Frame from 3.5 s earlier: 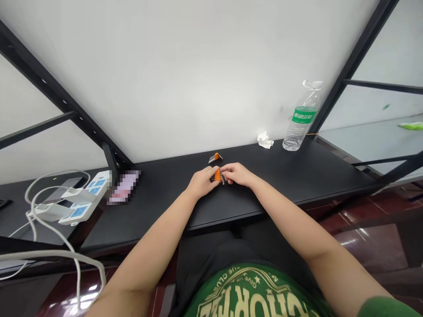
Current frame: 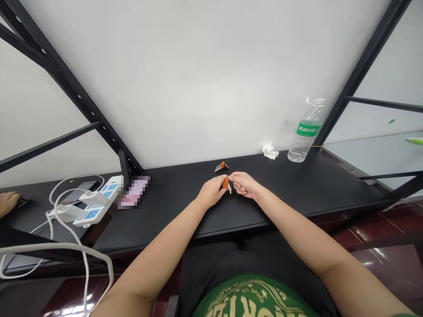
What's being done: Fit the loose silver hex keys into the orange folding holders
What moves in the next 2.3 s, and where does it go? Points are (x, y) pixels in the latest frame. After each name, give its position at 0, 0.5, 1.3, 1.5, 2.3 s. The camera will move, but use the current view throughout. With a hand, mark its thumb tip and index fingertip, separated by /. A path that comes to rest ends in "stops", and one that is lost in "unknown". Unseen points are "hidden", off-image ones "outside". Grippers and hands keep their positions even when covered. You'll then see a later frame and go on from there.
right hand: (227, 178)/(234, 180) (228, 176)/(235, 179) (225, 174)/(232, 181) (226, 177)/(227, 181) (218, 188)/(219, 172)

